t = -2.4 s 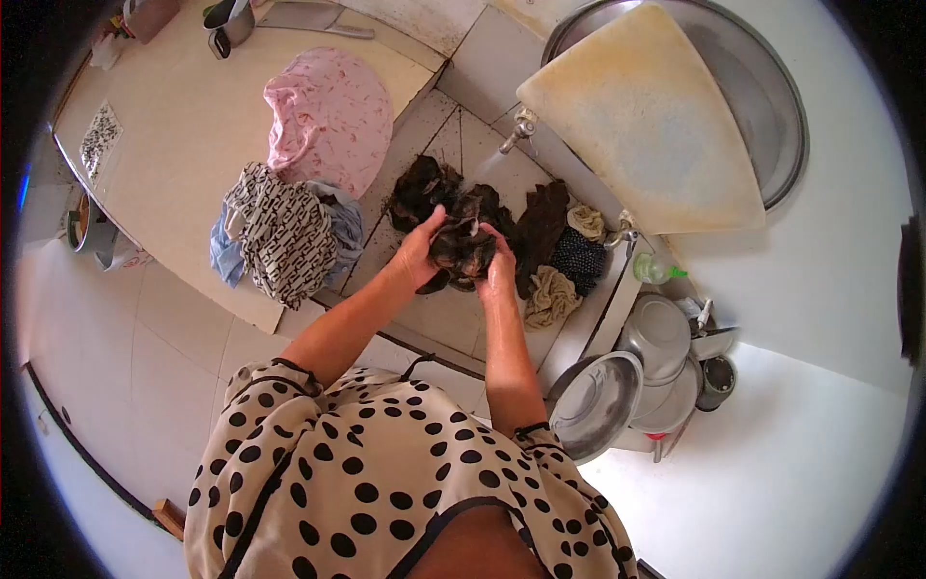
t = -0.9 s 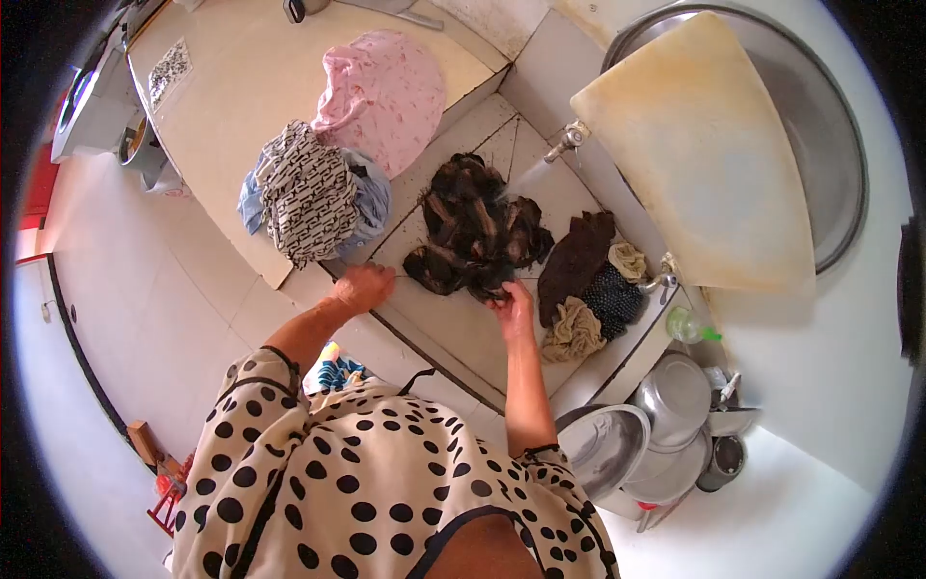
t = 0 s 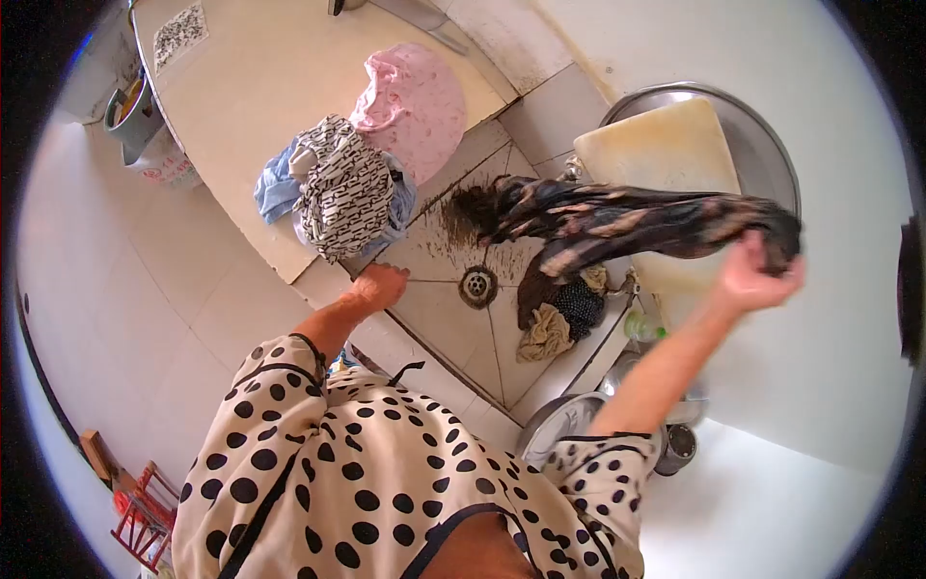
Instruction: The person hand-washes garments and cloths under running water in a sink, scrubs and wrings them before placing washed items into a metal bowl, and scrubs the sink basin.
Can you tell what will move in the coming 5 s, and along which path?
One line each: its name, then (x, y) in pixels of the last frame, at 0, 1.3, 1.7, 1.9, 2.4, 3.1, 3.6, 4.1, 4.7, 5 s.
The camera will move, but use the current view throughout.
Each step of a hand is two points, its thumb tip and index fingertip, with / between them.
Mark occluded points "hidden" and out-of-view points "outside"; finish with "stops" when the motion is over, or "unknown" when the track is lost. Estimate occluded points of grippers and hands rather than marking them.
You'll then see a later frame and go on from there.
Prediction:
dark patterned garment: (637, 221) (482, 240) (476, 239) (513, 223) (484, 231) (481, 235) (480, 233) (476, 236) (480, 236) (484, 233)
left hand: (400, 286)/(397, 279) (404, 279)/(397, 278) (410, 279)/(405, 272) (446, 220)/(440, 244) (469, 189)/(452, 177) (489, 224)/(482, 222) (494, 209)/(487, 206) (490, 223)/(485, 216) (499, 204)/(487, 202) (478, 230)/(472, 220)
right hand: (795, 258)/(787, 242) (498, 252)/(520, 212) (487, 248)/(499, 226) (525, 238)/(535, 214) (523, 242)/(527, 241) (486, 227)/(490, 219) (495, 218)/(498, 217) (484, 224)/(486, 226) (495, 211)/(496, 210) (476, 239)/(486, 234)

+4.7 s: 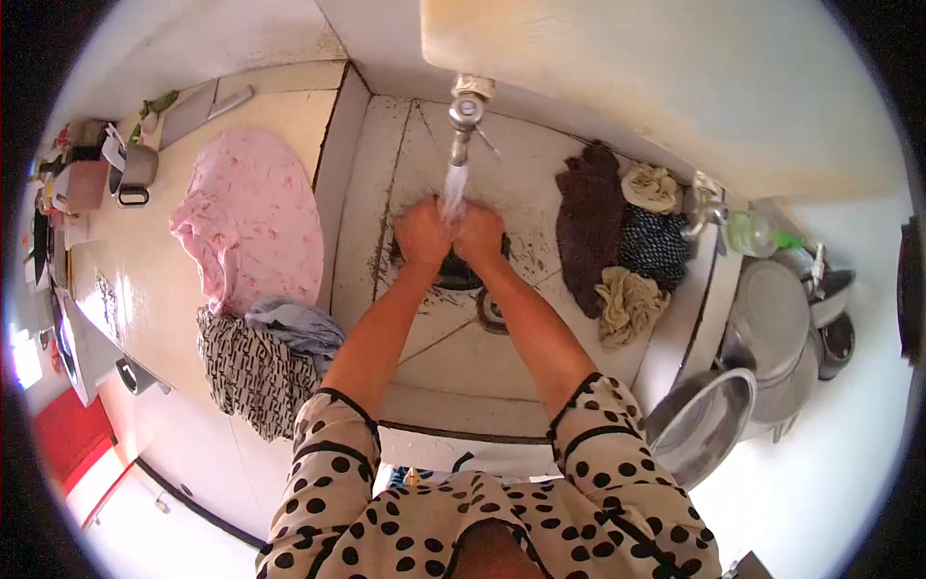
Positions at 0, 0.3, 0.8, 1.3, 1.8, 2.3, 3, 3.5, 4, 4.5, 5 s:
dark patterned garment: (453, 261) (457, 251) (460, 253) (454, 256) (456, 268) (462, 326) (446, 296) (449, 254) (441, 299) (429, 276) (415, 286)
left hand: (446, 204)/(433, 209) (448, 252)/(434, 243) (452, 247)/(439, 233) (453, 241)/(440, 234) (455, 228)/(441, 216) (411, 276)/(414, 290) (381, 336)/(364, 311) (403, 397)/(398, 386) (401, 402)/(394, 394) stops
right hand: (449, 215)/(454, 207) (450, 270)/(457, 253) (457, 254)/(462, 235) (458, 249)/(464, 230) (460, 249)/(467, 232) (486, 289)/(490, 286) (555, 307)/(550, 275) (469, 275)/(485, 223) (525, 281)/(513, 216) (469, 261)/(451, 200) (472, 264)/(466, 224)

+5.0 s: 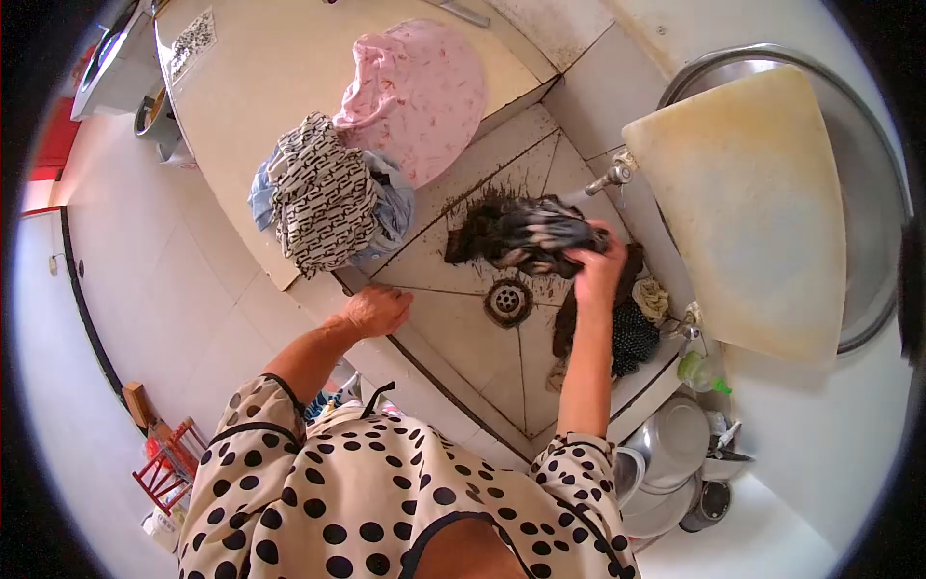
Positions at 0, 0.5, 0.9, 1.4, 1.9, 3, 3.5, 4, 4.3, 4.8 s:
dark patterned garment: (524, 234) (504, 228) (503, 229) (514, 231) (532, 225) (534, 222) (527, 233) (522, 237) (504, 248) (509, 244)
left hand: (406, 310)/(398, 304) (403, 313)/(399, 306) (404, 313)/(405, 302) (518, 181)/(536, 188) (536, 230)/(532, 200) (535, 224)/(534, 209) (531, 219)/(522, 193) (525, 239)/(521, 226) (541, 215)/(530, 212) (498, 217)/(493, 201)
right hand: (569, 248)/(584, 226) (529, 252)/(559, 212) (530, 235)/(548, 212) (535, 267)/(551, 238) (541, 236)/(553, 229) (529, 223)/(543, 217) (549, 220)/(568, 219) (517, 244)/(527, 241) (535, 224)/(535, 228) (556, 263)/(547, 262)

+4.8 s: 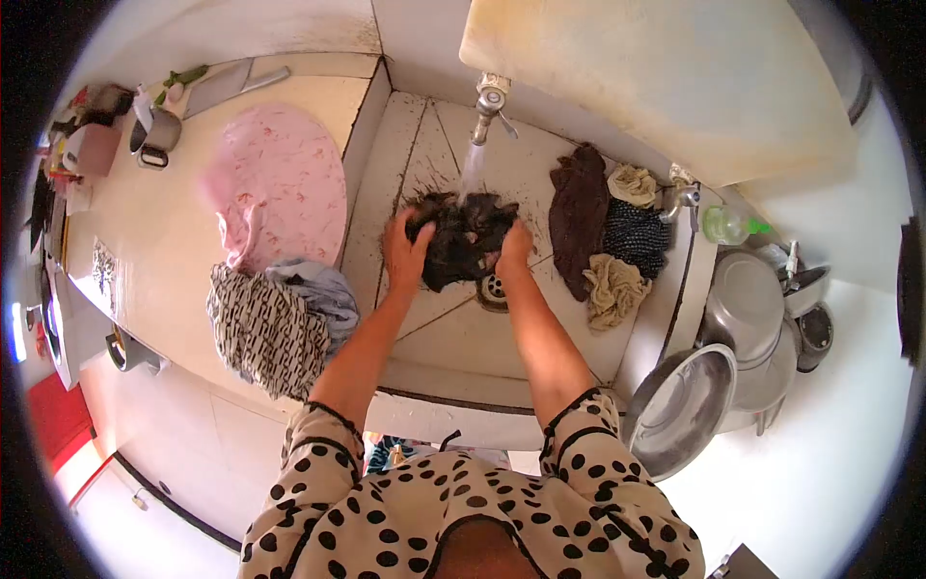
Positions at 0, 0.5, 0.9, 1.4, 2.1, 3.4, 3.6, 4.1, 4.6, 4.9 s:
dark patterned garment: (460, 236) (468, 218) (459, 218) (452, 230) (464, 231) (457, 247) (420, 235) (445, 209) (430, 220) (426, 215)
left hand: (426, 225)/(413, 213) (378, 187)/(389, 178) (425, 264)/(403, 232) (415, 234)/(400, 223) (365, 205)/(366, 200) (428, 205)/(408, 204) (287, 160)/(257, 158) (362, 165)/(363, 172) (393, 198)/(437, 217) (447, 183)/(460, 169)
right hand: (518, 218)/(511, 223) (563, 229)/(554, 227) (496, 266)/(495, 242) (486, 251)/(483, 238) (563, 201)/(549, 181) (501, 254)/(505, 230) (542, 212)/(549, 184) (536, 189)/(536, 170) (468, 183)/(463, 177) (400, 244)/(405, 228)

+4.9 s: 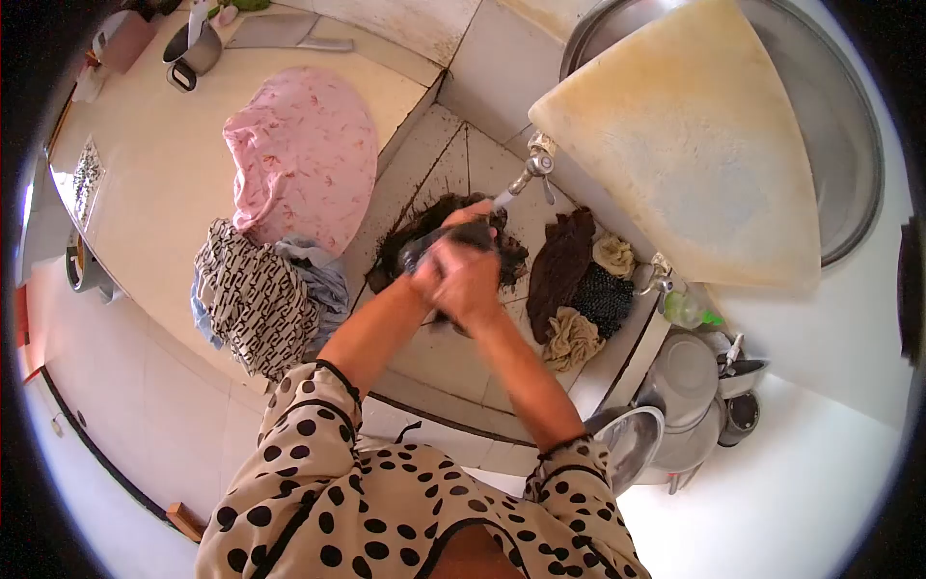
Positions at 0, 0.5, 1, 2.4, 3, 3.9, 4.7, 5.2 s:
dark patterned garment: (451, 243) (460, 247) (477, 226) (495, 302) (467, 275) (475, 240) (457, 200) (464, 207)
left hand: (475, 218)/(485, 206) (478, 204)/(466, 210) (548, 263)/(541, 231) (498, 290)/(482, 281) (483, 200)/(457, 189) (434, 256)/(465, 284) (471, 254)/(456, 217) (436, 206)/(471, 217)
right hand: (429, 266)/(435, 251) (502, 244)/(507, 249) (557, 213)/(512, 208) (526, 252)/(477, 253) (468, 210)/(486, 215) (491, 251)/(499, 232) (498, 233)/(466, 232) (504, 238)/(470, 219)

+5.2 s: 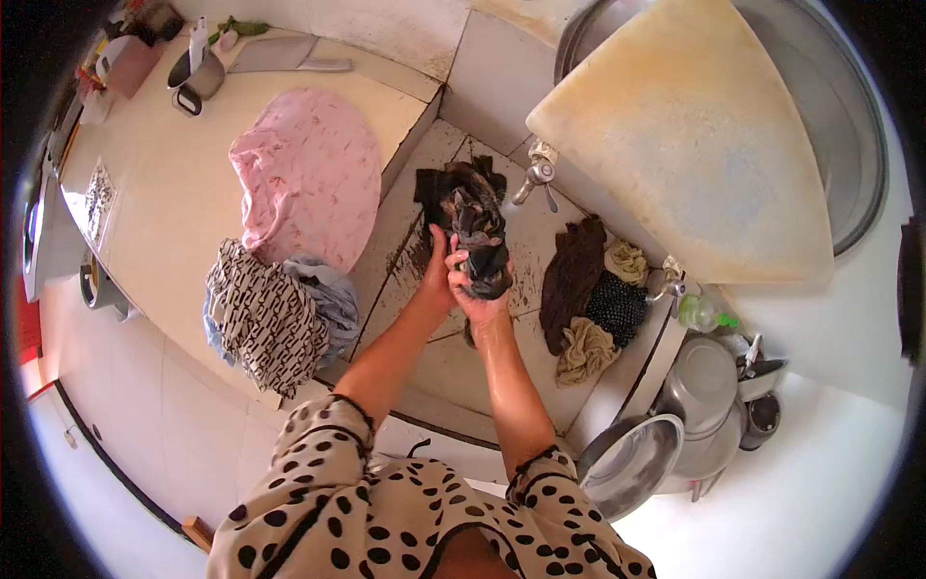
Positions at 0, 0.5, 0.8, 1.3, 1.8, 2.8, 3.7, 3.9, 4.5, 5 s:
dark patterned garment: (469, 220) (466, 193) (472, 226) (508, 267) (477, 246) (473, 219) (501, 253) (487, 255) (537, 269) (497, 329)
left hand: (441, 220)/(477, 230) (486, 227)/(472, 216) (491, 241)/(462, 220) (465, 224)/(490, 238) (493, 220)/(489, 185) (491, 235)/(471, 213) (526, 234)/(513, 233) (508, 236)/(503, 230) (564, 238)/(572, 199) (523, 299)/(521, 279)
right hand: (510, 249)/(475, 232) (455, 240)/(472, 227) (477, 245)/(469, 237) (540, 266)/(518, 239) (480, 258)/(485, 259) (504, 192)/(493, 184) (418, 298)/(424, 285) (407, 317)/(406, 300) (443, 347)/(448, 340) (416, 408)/(419, 397)

